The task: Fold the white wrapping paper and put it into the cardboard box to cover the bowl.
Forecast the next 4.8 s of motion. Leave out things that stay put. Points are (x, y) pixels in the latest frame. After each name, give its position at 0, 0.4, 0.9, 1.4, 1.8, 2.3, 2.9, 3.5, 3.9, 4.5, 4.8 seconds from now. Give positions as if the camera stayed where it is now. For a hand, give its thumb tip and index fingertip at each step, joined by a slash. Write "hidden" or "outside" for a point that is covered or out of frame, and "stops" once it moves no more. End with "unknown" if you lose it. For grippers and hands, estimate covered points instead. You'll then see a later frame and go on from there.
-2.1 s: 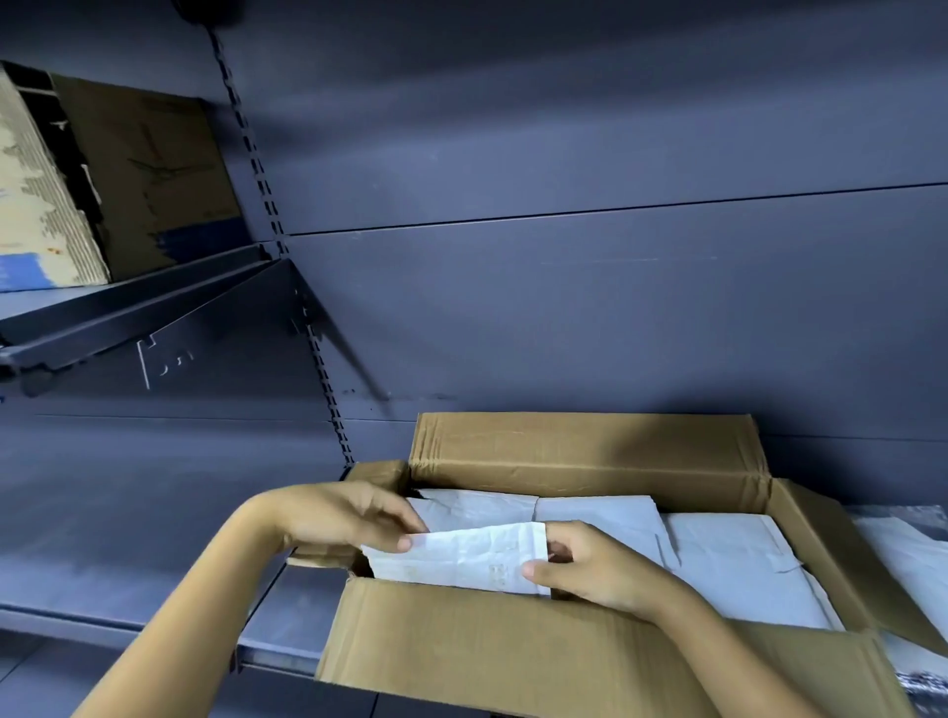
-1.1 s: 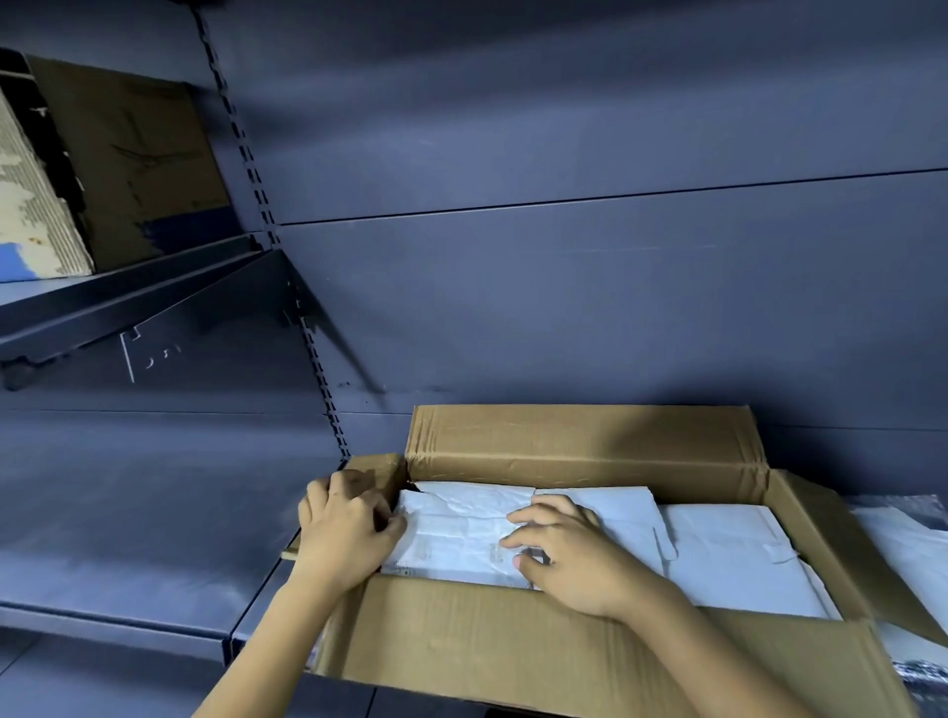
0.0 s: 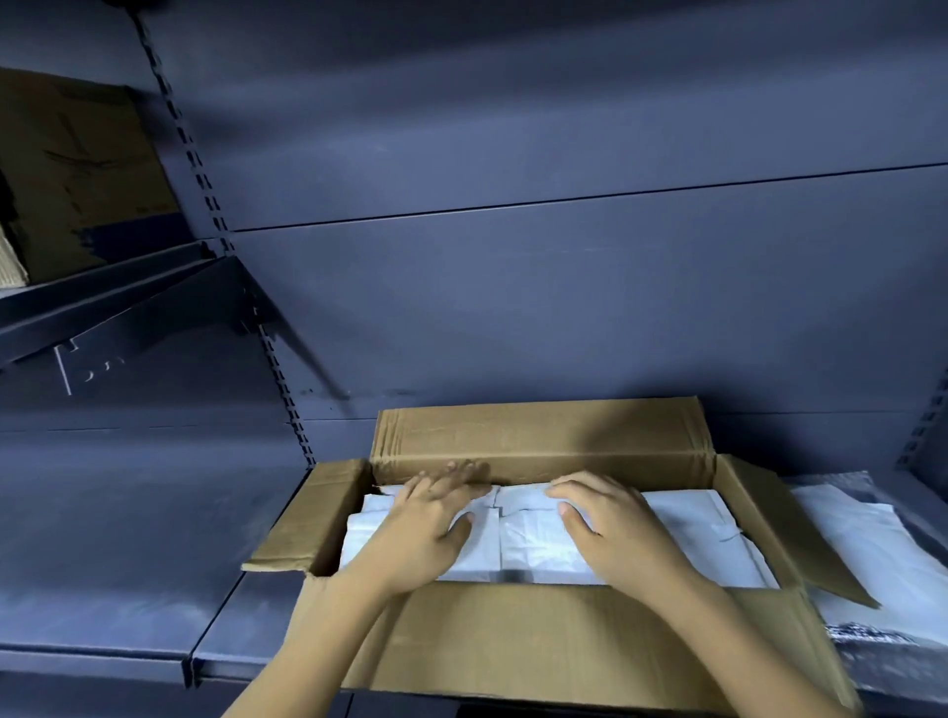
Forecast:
white wrapping paper sheet: (871, 551) (871, 551) (871, 551) (861, 533) (882, 479) (835, 546) (835, 394) (765, 455) (750, 459) (754, 478) (763, 472)
left hand: (467, 517)/(492, 482) (619, 522)/(629, 488) (823, 543)/(801, 530) (834, 565)/(780, 550) (819, 564)/(774, 554) (820, 566)/(774, 554) (704, 465)/(744, 471) (738, 447)/(778, 478) (728, 444)/(789, 497) (739, 465)/(791, 510) (803, 476)/(816, 499)
right hand: (562, 499)/(539, 491) (660, 509)/(645, 493) (804, 561)/(778, 559) (850, 595)/(829, 539) (937, 549)/(918, 522) (849, 600)/(837, 614) (883, 446)/(843, 439) (796, 491)/(747, 472) (781, 492)/(732, 471) (774, 506)/(735, 484) (819, 518)/(763, 476)

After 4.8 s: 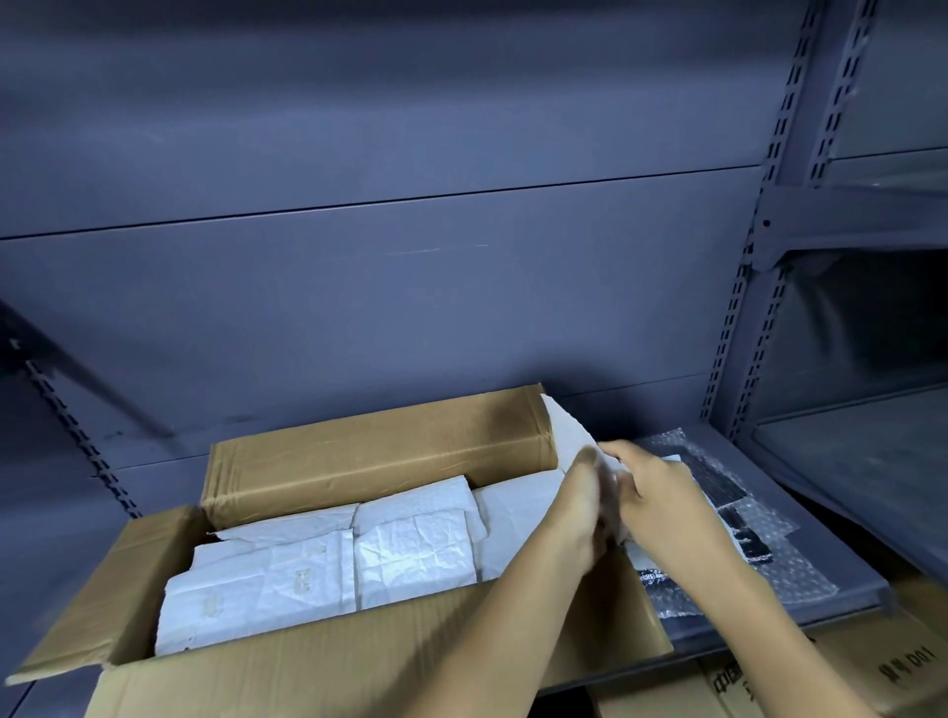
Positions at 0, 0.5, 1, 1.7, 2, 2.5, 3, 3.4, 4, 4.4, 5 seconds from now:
white wrapping paper sheet: (581, 449) (562, 444) (562, 443) (544, 469) (542, 490) (539, 492) (541, 496) (539, 490) (522, 515) stops
white wrapping paper sheet: (708, 511) (708, 511) (708, 511) (708, 511) (708, 511) (708, 511) (708, 511) (708, 511) (678, 500) (672, 467) (388, 470)
left hand: (612, 446)/(624, 465) (592, 442)/(617, 464) (576, 451)/(605, 464) (535, 473)/(539, 442) (538, 511)/(530, 467) (575, 516)/(563, 468) (588, 514)/(563, 459) (563, 492)/(556, 450) (650, 542)/(631, 488) (643, 538)/(624, 491) (405, 490)/(385, 461)
right hand: (626, 481)/(584, 452) (609, 482)/(571, 448) (608, 484)/(572, 461) (559, 520)/(549, 523) (525, 546)/(555, 573) (524, 547)/(547, 561) (531, 546)/(551, 575) (529, 541)/(545, 561) (680, 534)/(727, 521) (708, 502)/(713, 497) (485, 472)/(484, 439)

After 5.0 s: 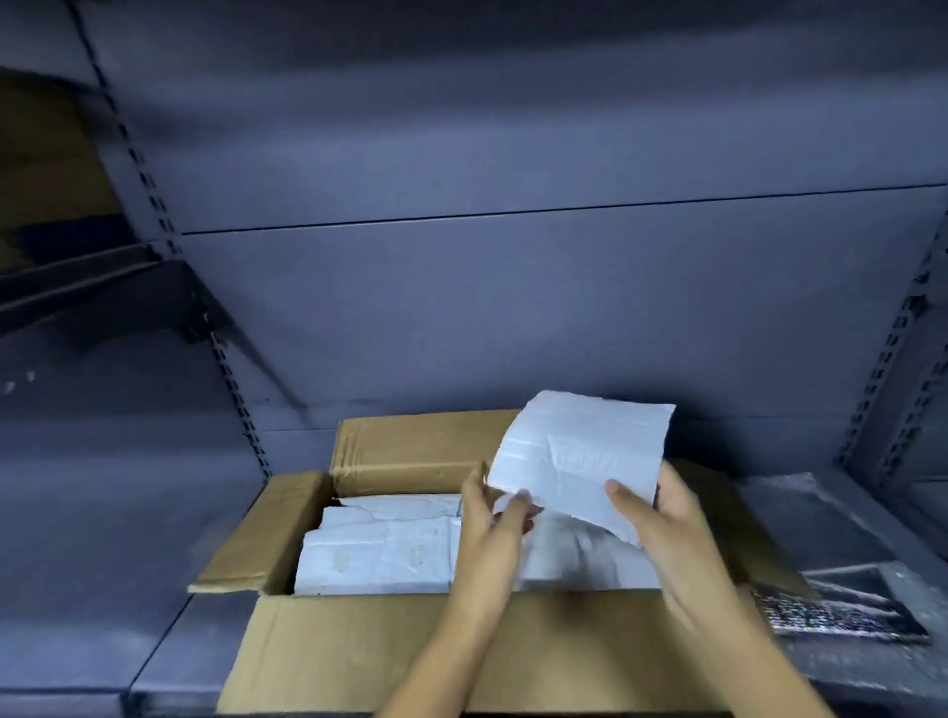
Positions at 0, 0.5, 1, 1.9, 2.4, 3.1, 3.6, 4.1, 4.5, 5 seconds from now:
white wrapping paper sheet: (582, 459) (361, 520) (366, 510) (366, 516) (366, 516) (372, 519) (367, 510) (361, 497) (358, 498) (357, 506)
left hand: (522, 488)/(505, 458) (297, 543)/(314, 510) (347, 530)/(346, 494) (366, 512)/(330, 508) (380, 507)/(330, 506) (359, 518)/(336, 531) (352, 509)/(323, 510) (366, 511)/(339, 502) (369, 507)/(331, 502) (395, 533)/(340, 476)
right hand: (604, 483)/(605, 450) (414, 495)/(413, 501) (393, 509)/(402, 505) (401, 511)/(392, 479) (402, 509)/(400, 473) (398, 528)/(397, 479) (389, 536)/(383, 487) (389, 548)/(369, 505) (382, 551)/(361, 516) (385, 564)/(367, 507)

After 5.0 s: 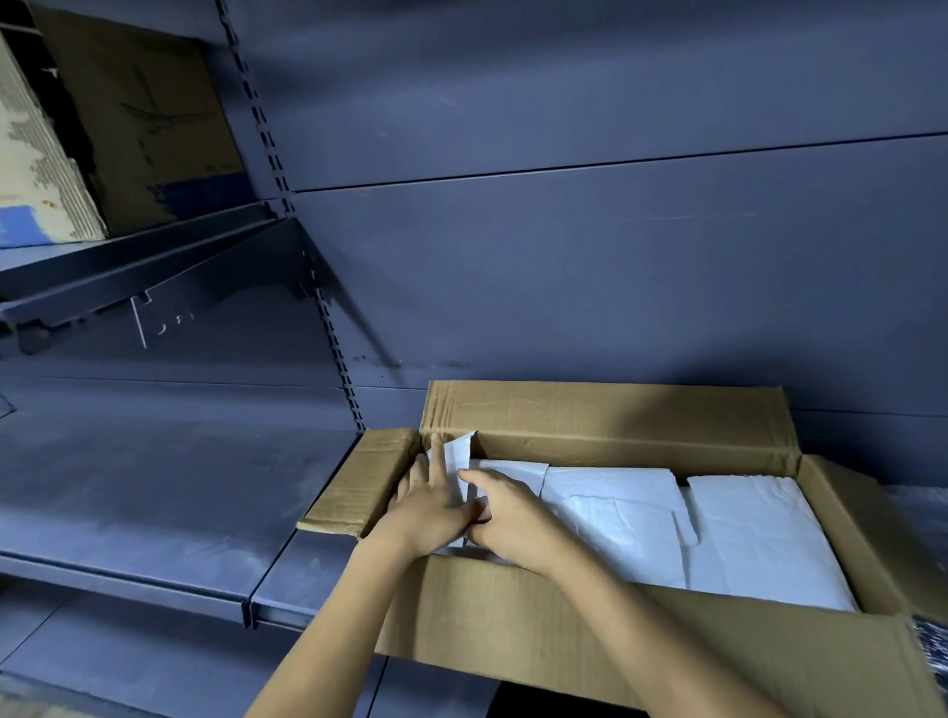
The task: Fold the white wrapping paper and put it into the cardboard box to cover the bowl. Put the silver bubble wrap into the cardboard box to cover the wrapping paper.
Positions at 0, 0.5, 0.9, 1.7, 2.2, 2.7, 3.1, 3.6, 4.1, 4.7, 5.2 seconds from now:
white wrapping paper sheet: (772, 540) (772, 540) (772, 540) (772, 540) (772, 540) (772, 540) (772, 540) (759, 520) (745, 519) stops
white wrapping paper sheet: (452, 466) (452, 469) (453, 470) (460, 478) (455, 486) (455, 486) (455, 486) (474, 476) (566, 403) stops
left hand: (484, 496)/(432, 435) (474, 489)/(447, 445) (469, 495)/(450, 448) (486, 490)/(445, 442) (601, 532)/(601, 470) (458, 481)/(454, 434) (454, 486)/(448, 447) (457, 485)/(441, 461) (467, 497)/(460, 452) (560, 514)/(557, 454) (694, 518)/(669, 428)
right hand: (474, 525)/(457, 467) (474, 522)/(454, 475) (469, 518)/(469, 487) (496, 496)/(499, 465) (633, 557)/(620, 479) (708, 527)/(721, 478) (702, 526)/(746, 481) (734, 479)/(744, 502) (714, 526)/(705, 478) (728, 505)/(720, 484) (731, 494)/(714, 480)

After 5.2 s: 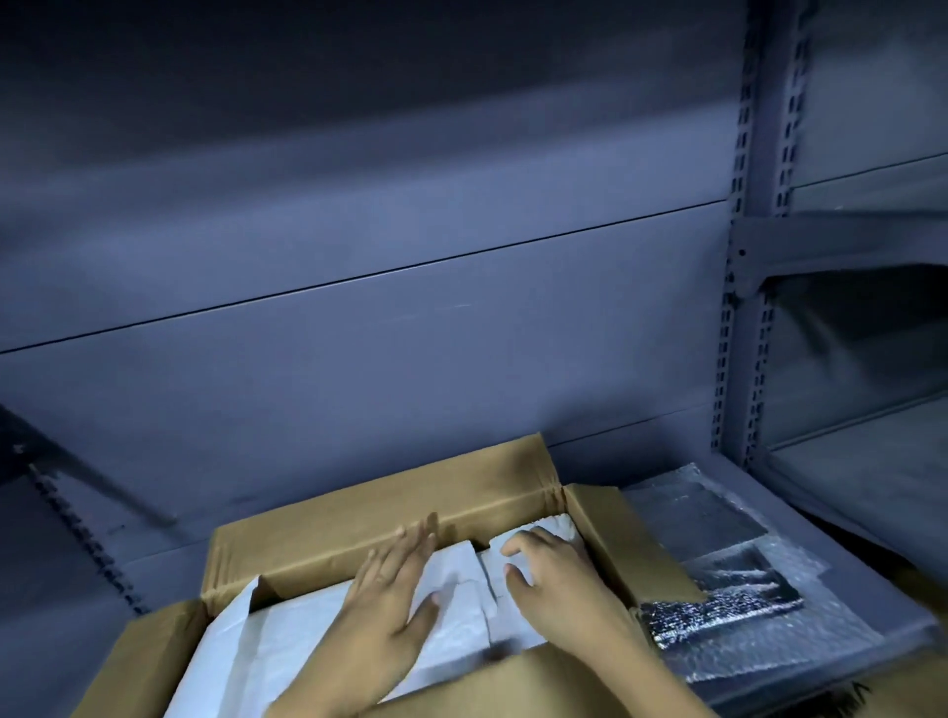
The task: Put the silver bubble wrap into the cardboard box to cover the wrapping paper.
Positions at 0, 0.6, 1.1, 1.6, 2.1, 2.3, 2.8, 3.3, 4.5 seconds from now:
silver bubble wrap sheet: hidden (627, 460) (605, 454) (605, 454) (620, 463) (578, 421) (454, 550) (479, 603) (495, 593)
silver bubble wrap sheet: (696, 521) (696, 521) (696, 521) (696, 521) (696, 521) (696, 521) (696, 521) (696, 521) (671, 535)
left hand: (448, 604)/(438, 510) (635, 608)/(614, 617) (628, 612)/(624, 590) (657, 606)/(630, 613) (664, 606)/(640, 599) (665, 598)/(644, 595) (441, 539)/(450, 538) (440, 607)/(414, 559) (665, 587)/(641, 580)
right hand: (505, 551)/(495, 541) (697, 516)/(682, 476) (618, 458)/(608, 430) (621, 460)/(599, 424) (638, 463)/(627, 452) (609, 431)/(611, 425) (495, 553)/(460, 528) (513, 606)/(494, 587) (716, 586)/(694, 524)

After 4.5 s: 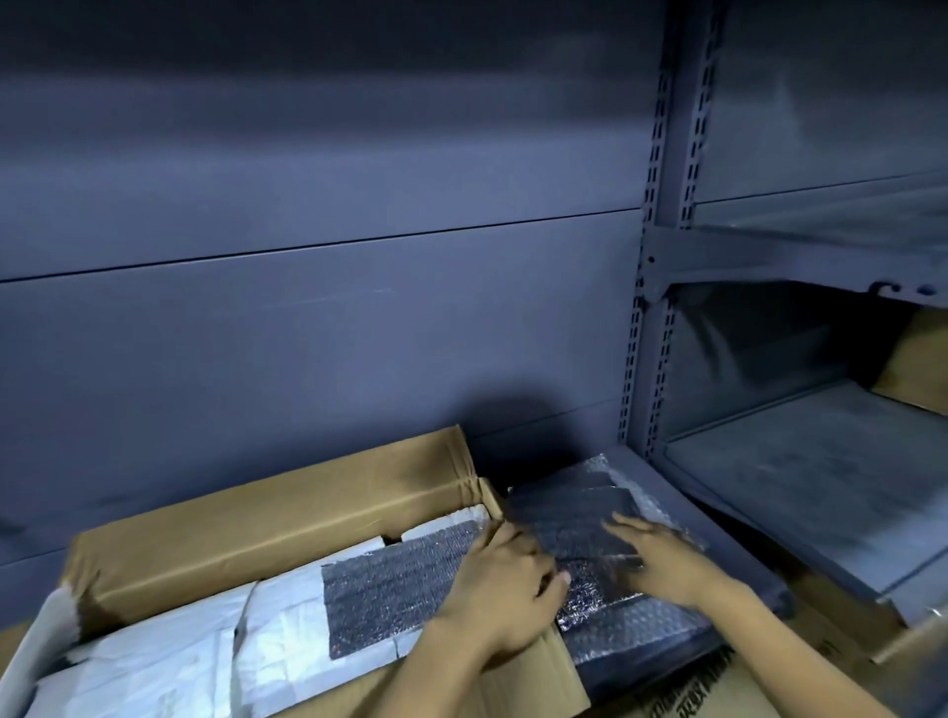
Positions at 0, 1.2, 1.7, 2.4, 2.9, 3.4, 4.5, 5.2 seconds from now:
white wrapping paper sheet: (40, 648) (37, 653) (104, 622) stops
silver bubble wrap sheet: (578, 523) (197, 516) (135, 660) (152, 697) (172, 678) (173, 682) (151, 683) (151, 683)
silver bubble wrap sheet: hidden (568, 535) (568, 535) (568, 535) (568, 535) (568, 535) (581, 527) (401, 505)
left hand: (568, 573)/(548, 567) outside (1, 699)/outside outside (196, 677)/(112, 646) (233, 676)/(117, 646) (575, 593)/(552, 597) (369, 554)/(389, 548)
right hand: (615, 569)/(599, 512) (307, 553)/(254, 528) (265, 667)/(182, 664) (218, 671)/(209, 665) (236, 650)/(224, 630) (237, 653)/(226, 650) (607, 573)/(586, 540) (459, 560)/(438, 555)

